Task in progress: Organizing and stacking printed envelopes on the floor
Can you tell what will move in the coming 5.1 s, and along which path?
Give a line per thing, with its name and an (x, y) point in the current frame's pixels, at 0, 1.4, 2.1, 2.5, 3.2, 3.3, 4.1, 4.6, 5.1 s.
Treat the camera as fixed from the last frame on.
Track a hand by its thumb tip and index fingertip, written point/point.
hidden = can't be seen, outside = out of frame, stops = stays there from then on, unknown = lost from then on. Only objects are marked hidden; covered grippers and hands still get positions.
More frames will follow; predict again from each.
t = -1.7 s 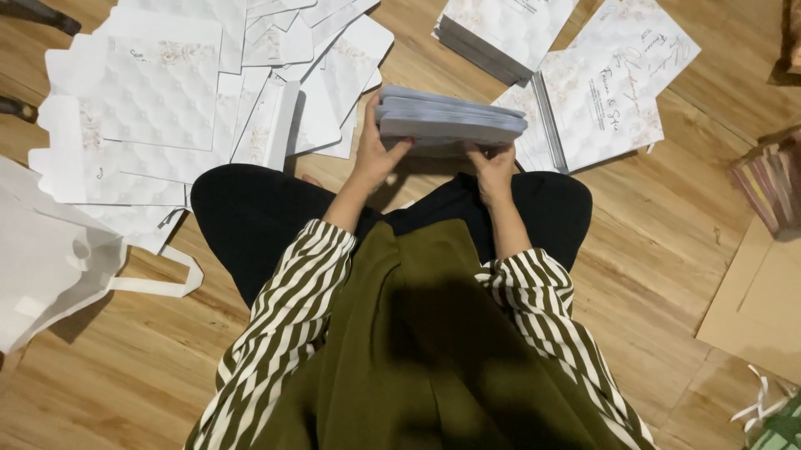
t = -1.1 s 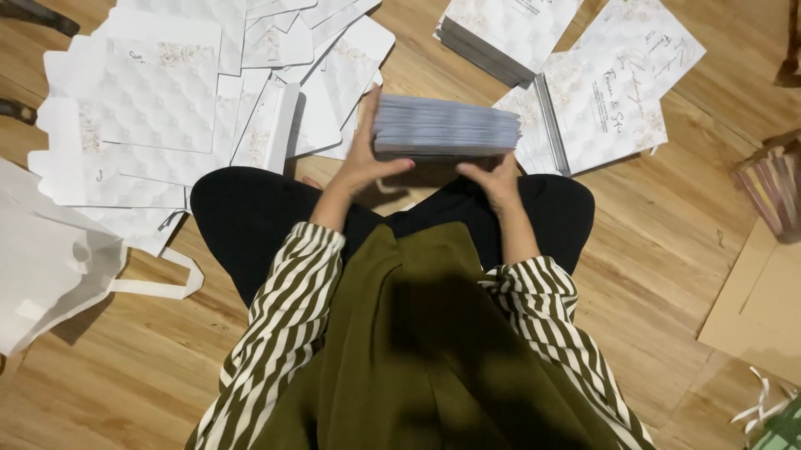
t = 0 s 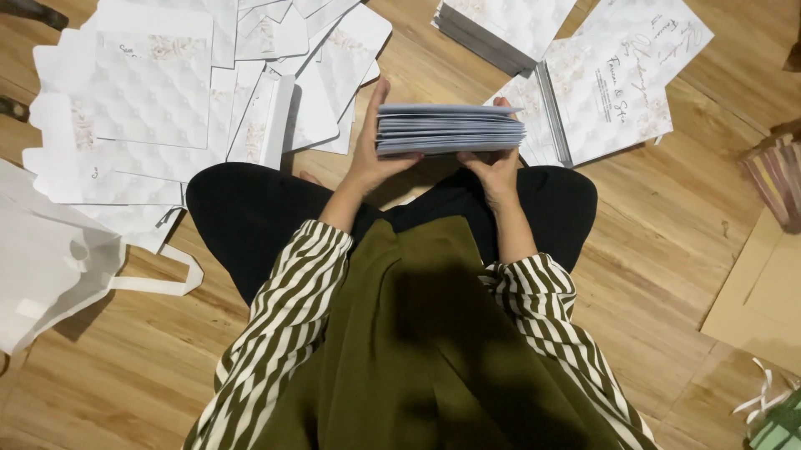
stack of white printed envelopes: (449, 130) (464, 90) (442, 137) (440, 140) (444, 136) (446, 137) (439, 143) (436, 140) (434, 148)
left hand: (424, 159)/(383, 81) (452, 112)/(410, 45) (409, 168)/(405, 145) (416, 169)/(413, 97) (427, 143)/(423, 117) (427, 154)/(424, 117) (414, 133)/(418, 108) (414, 121)/(414, 97) (406, 134)/(408, 113)
right hand: (457, 160)/(502, 105) (468, 152)/(495, 133) (458, 150)/(527, 112) (462, 159)/(507, 121) (467, 150)/(523, 114) (463, 151)/(517, 116) (439, 178)/(441, 151) (423, 200)/(427, 197) (430, 203)/(424, 140)

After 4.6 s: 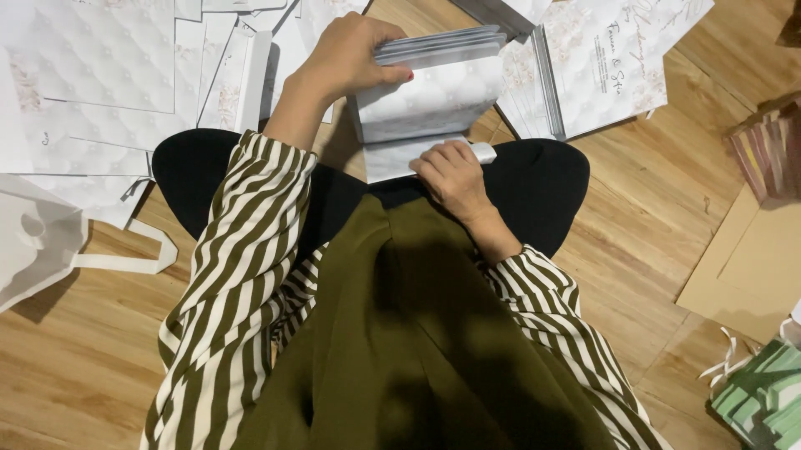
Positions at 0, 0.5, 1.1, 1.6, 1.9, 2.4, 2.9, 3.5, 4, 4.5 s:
stack of white printed envelopes: (425, 100) (425, 109) (408, 102) (420, 94) (418, 93) (420, 88) (419, 90) (421, 94) (419, 92) (417, 107)
left hand: (402, 78)/(402, 50) (394, 92)/(396, 69) (376, 89)/(370, 48) (384, 101)/(387, 54) (386, 101)/(384, 64) (399, 97)/(383, 66) (386, 116)/(388, 61) (385, 117)/(388, 64) (383, 119)/(388, 69) (397, 77)/(376, 95)
right hand: (412, 166)/(415, 162) (420, 169)/(414, 98) (418, 168)/(395, 111) (418, 163)/(424, 88) (422, 151)/(418, 95) (424, 128)/(414, 99) (401, 128)/(409, 121) (423, 125)/(414, 93) (421, 122)/(414, 117) (411, 136)/(408, 125)

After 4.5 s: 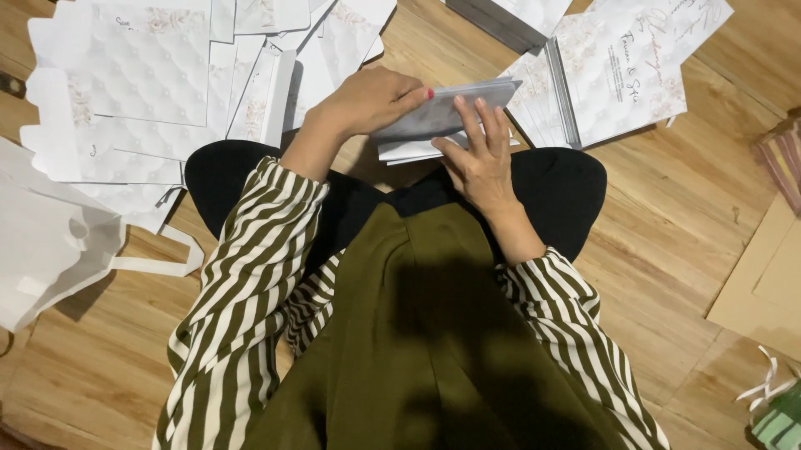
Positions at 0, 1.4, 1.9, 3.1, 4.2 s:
stack of white printed envelopes: (443, 120) (439, 134) (436, 107) (441, 144) (433, 109)
left hand: (424, 92)/(404, 110) (413, 116)/(397, 118) (411, 67)/(397, 75) (419, 130)/(414, 129) (385, 79)/(387, 53)
right hand: (437, 149)/(435, 138) (434, 178)/(430, 163) (444, 159)/(436, 140) (435, 177)/(432, 158) (442, 168)/(429, 134)

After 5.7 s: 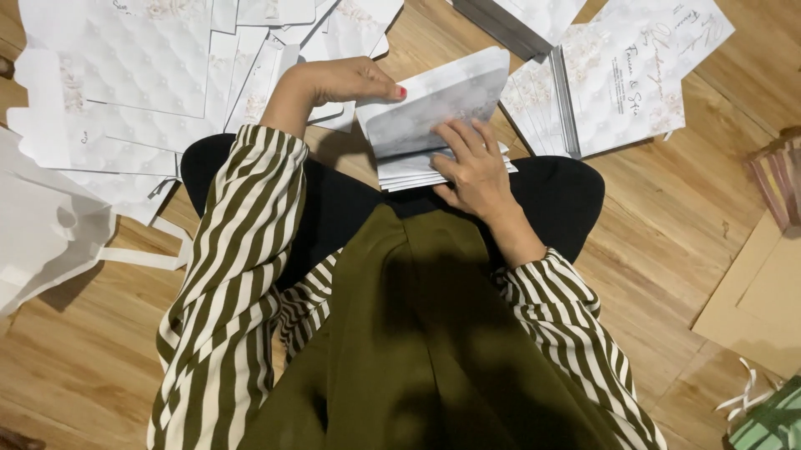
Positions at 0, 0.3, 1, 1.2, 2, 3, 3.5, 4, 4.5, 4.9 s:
stack of white printed envelopes: (434, 122) (439, 128) (436, 116) (438, 108) (440, 115) (444, 140) (441, 128) (439, 111) (440, 111) (440, 122)
left hand: (401, 93)/(370, 108) (390, 120)/(405, 114) (388, 88)/(397, 68) (399, 89)/(393, 82) (424, 90)/(413, 97) (390, 138)/(418, 118) (392, 118)/(402, 96) (392, 101)/(399, 77) (405, 110)/(396, 102) (408, 97)/(384, 122)
right hand: (423, 184)/(442, 167) (423, 184)/(426, 150) (437, 176)/(438, 157) (436, 158)/(430, 142) (432, 155)/(437, 100) (435, 168)/(453, 113) (440, 188)/(435, 121) (443, 165)/(434, 140) (430, 144)/(432, 136) (426, 165)/(431, 146)

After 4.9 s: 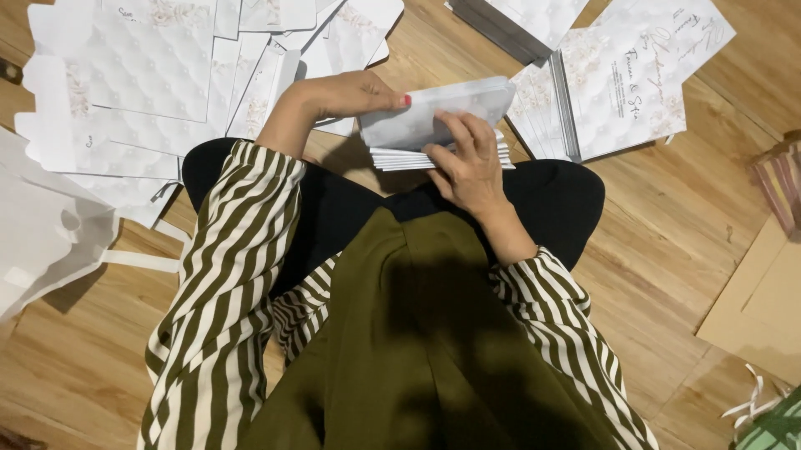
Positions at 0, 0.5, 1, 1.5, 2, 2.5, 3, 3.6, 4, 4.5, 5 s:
stack of white printed envelopes: (437, 125) (436, 145) (431, 122) (423, 100) (430, 123) (431, 130) (429, 127) (420, 99) (420, 105) (426, 124) (431, 141)
left hand: (405, 101)/(382, 125) (400, 125)/(400, 135) (395, 90)/(389, 95) (383, 66)/(375, 73) (391, 94)/(371, 119) (397, 117)/(397, 116) (385, 117)/(397, 112) (369, 63)/(374, 56) (373, 82)/(379, 76) (380, 111)/(386, 122) (388, 127)/(402, 122)
right hand: (423, 168)/(429, 149) (418, 173)/(424, 162) (425, 184)/(425, 169) (424, 147)/(415, 128) (418, 158)/(415, 143) (417, 163)/(415, 145) (419, 169)/(413, 148) (427, 163)/(421, 137) (427, 156)/(417, 141) (417, 162)/(416, 146) (418, 163)/(419, 153)

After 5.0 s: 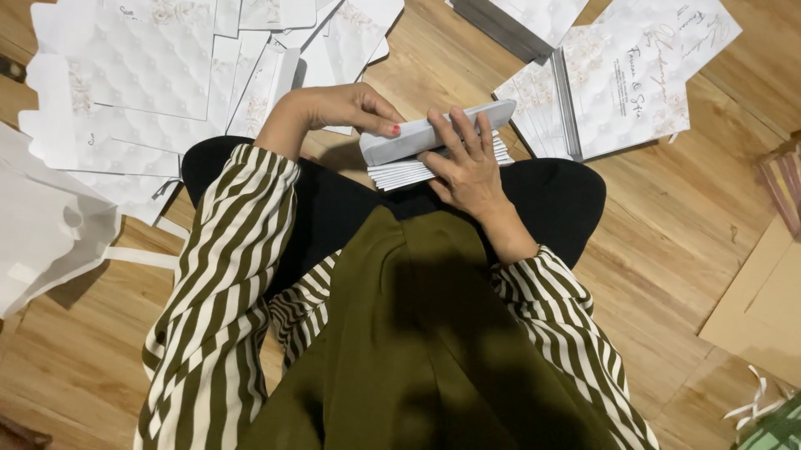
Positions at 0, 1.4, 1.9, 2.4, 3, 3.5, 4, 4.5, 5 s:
stack of white printed envelopes: (436, 144) (435, 143) (426, 100) (429, 110) (433, 139) stops
left hand: (393, 129)/(406, 124) (383, 129)/(402, 125) (360, 53)/(374, 32) (372, 84)/(388, 79) (381, 135)/(400, 123) (381, 132)/(398, 120) (381, 134)/(398, 121) (365, 147)/(394, 117) (359, 150)/(380, 126)
right hand: (422, 166)/(423, 156) (419, 181)/(426, 165) (437, 173)/(429, 153) (435, 165)/(425, 140) (418, 168)/(419, 148) stops

